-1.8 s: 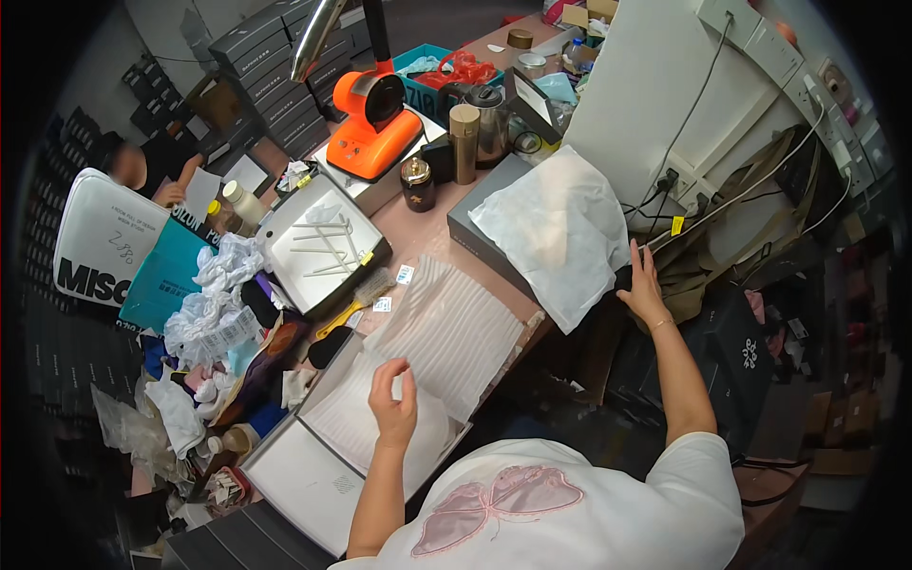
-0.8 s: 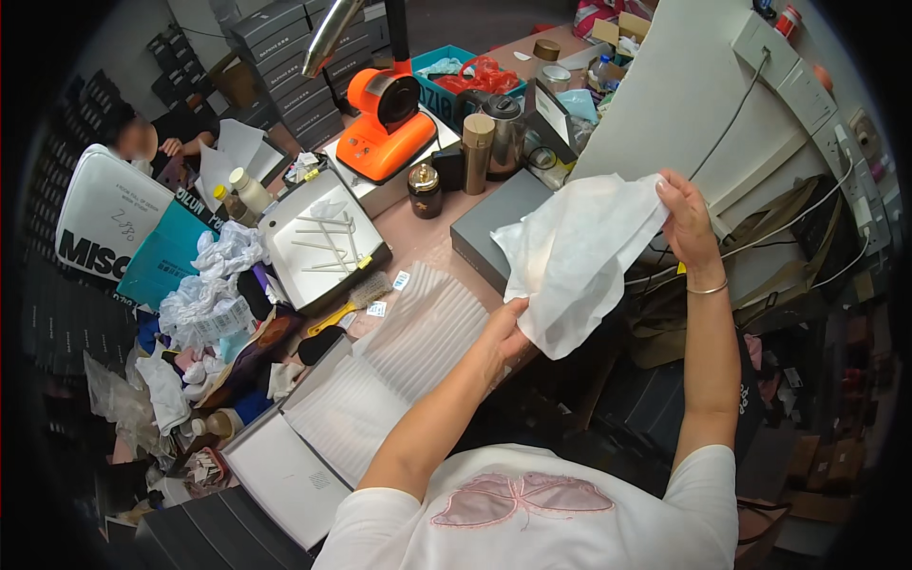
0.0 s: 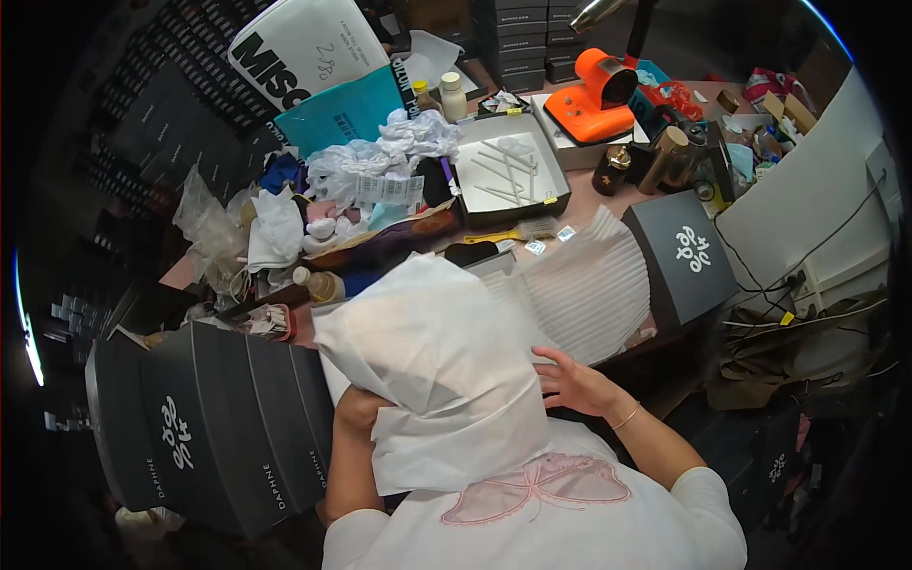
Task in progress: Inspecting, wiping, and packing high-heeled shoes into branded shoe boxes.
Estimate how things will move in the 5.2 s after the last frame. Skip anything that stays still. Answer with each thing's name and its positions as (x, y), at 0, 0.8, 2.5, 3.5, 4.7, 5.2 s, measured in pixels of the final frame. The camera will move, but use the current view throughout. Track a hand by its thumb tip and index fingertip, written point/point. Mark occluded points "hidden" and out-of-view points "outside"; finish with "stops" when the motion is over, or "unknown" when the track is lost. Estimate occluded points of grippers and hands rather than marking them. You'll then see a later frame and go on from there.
shoe wrapped in white dust bag: (435, 368) (485, 315) hidden hidden hidden hidden
dark grey lidded shoe box: (477, 278) (477, 278) (419, 351) (491, 338) (490, 340) (641, 265)
left hand: (403, 407)/(408, 363) (489, 347)/(469, 334) (487, 420)/(483, 406) (453, 395)/(455, 380) (467, 415)/(451, 400) (607, 360)/(582, 321)
right hand: (547, 391)/(525, 364) (510, 318)/(510, 303) (376, 355)/(387, 347) (552, 351)/(551, 340) (548, 357)/(546, 342) (710, 302)/(712, 271)

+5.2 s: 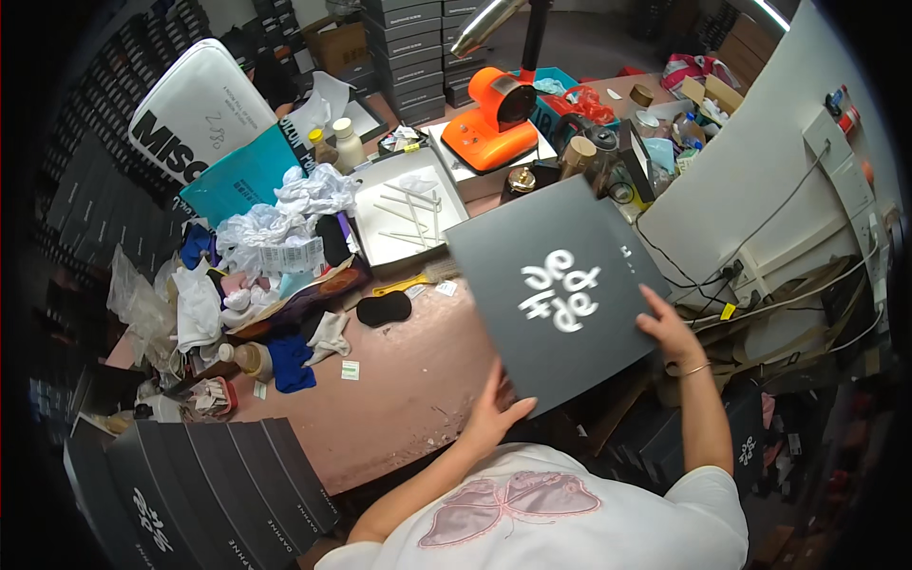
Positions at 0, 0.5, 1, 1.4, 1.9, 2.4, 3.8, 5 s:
dark grey lidded shoe box: (556, 295) (627, 226) (625, 268) stops
dark grey lidded shoe box: (160, 506) (160, 506) (184, 485) (188, 481) (400, 416) (414, 400) (361, 419) (361, 418)
white ribbed foam sheet: hidden hidden hidden hidden hidden hidden (399, 400) (306, 431)
left hand: (530, 399)/(501, 360) (424, 513)/(397, 462) outside outside/(186, 559) (382, 489)/(356, 471) (365, 438)/(376, 432) (320, 463)/(285, 437) (380, 421)/(370, 409)
right hand: (637, 320)/(637, 286) (636, 239)/(653, 219) (531, 306)/(523, 264) (188, 509)/(181, 431) (457, 433)/(457, 413) (489, 367)/(486, 388) (396, 493)/(363, 454) (445, 418)/(442, 410)

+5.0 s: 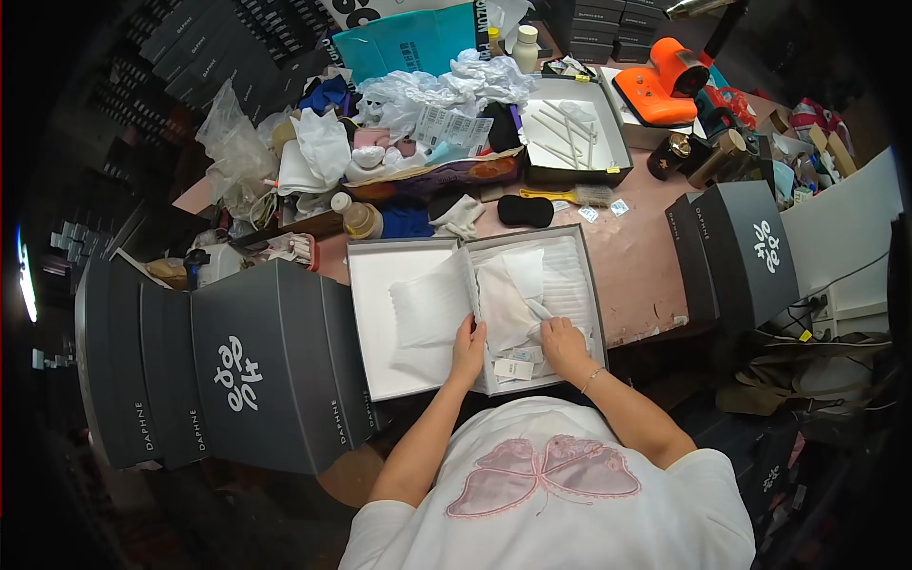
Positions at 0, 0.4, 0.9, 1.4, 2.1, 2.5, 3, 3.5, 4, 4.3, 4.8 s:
white ribbed foam sheet: (433, 304) (436, 272) stops
white dust bag: (509, 302) (526, 283) (500, 276) (485, 289) (356, 292) (379, 334) stops
champagne satin high-heeled shoe: hidden hidden hidden (568, 257) (579, 274) (484, 331) (443, 324) (486, 354) (483, 359) (476, 357) (471, 358)
translucent shoe support stick: hidden hidden hidden hidden (590, 276) (492, 340) hidden hidden hidden hidden hidden
white toe insert: hidden hidden hidden hidden hidden (468, 306) (431, 302) (443, 315) (453, 327) (459, 334) (455, 336)
left hand: (482, 325)/(470, 310) (513, 351)/(479, 308) (460, 362)/(433, 289) (454, 314)/(435, 309) (368, 349)/(330, 313) (444, 321)/(491, 304) (405, 313)/(448, 301) (442, 337)/(483, 323) (439, 341)/(482, 330) (434, 344)/(476, 330) (429, 344)/(477, 334)
right hand: (548, 340)/(548, 330) (551, 311)/(552, 305) (554, 309)/(556, 294) (475, 369)/(466, 360) (645, 305)/(632, 286) (550, 381)/(536, 354) (566, 245)/(569, 237) (485, 341)/(480, 330) (480, 340)/(476, 327) (493, 350)/(488, 340) (519, 328)/(515, 315)

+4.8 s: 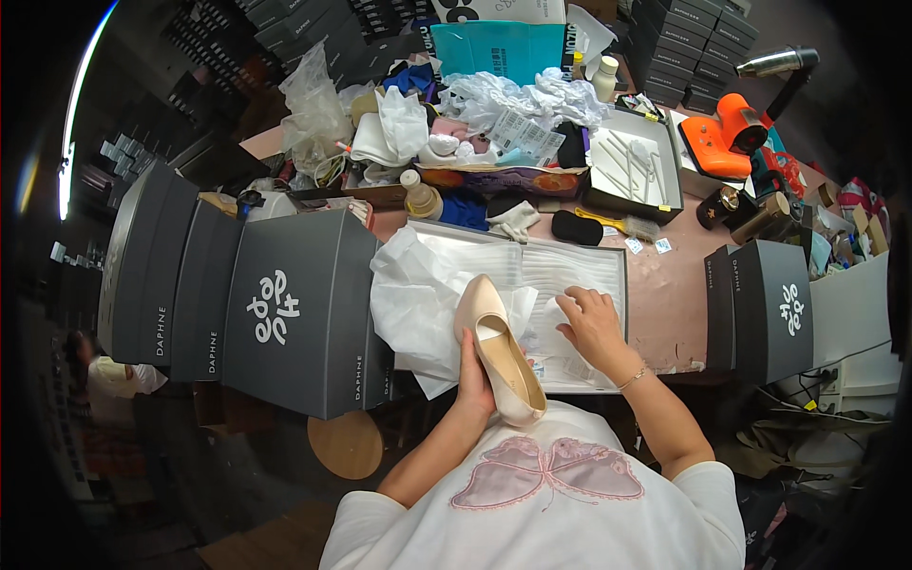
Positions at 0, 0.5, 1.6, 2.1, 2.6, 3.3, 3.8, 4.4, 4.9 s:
champagne satin high-heeled shoe: (499, 352) (520, 365) (554, 359) (561, 378) (540, 360) (506, 361) (520, 379) (514, 375) (501, 369)
white toe insert: (490, 326) hidden hidden hidden hidden (550, 341) stops
left hand: (464, 329)/(510, 331) (488, 337)/(525, 338) (515, 384)/(502, 310) (523, 394)/(519, 345) (514, 270)/(523, 295) (467, 282)/(478, 298) (479, 297)/(489, 313) (496, 296)/(504, 311) (431, 315)/(463, 306)
right hand: (551, 332)/(551, 318) (515, 351)/(521, 347) (540, 369)/(530, 299) (547, 398)/(525, 354) (544, 385)/(529, 363) (482, 354)/(488, 364) (546, 377)/(527, 367) (508, 353)/(510, 346) (530, 371)/(515, 351)

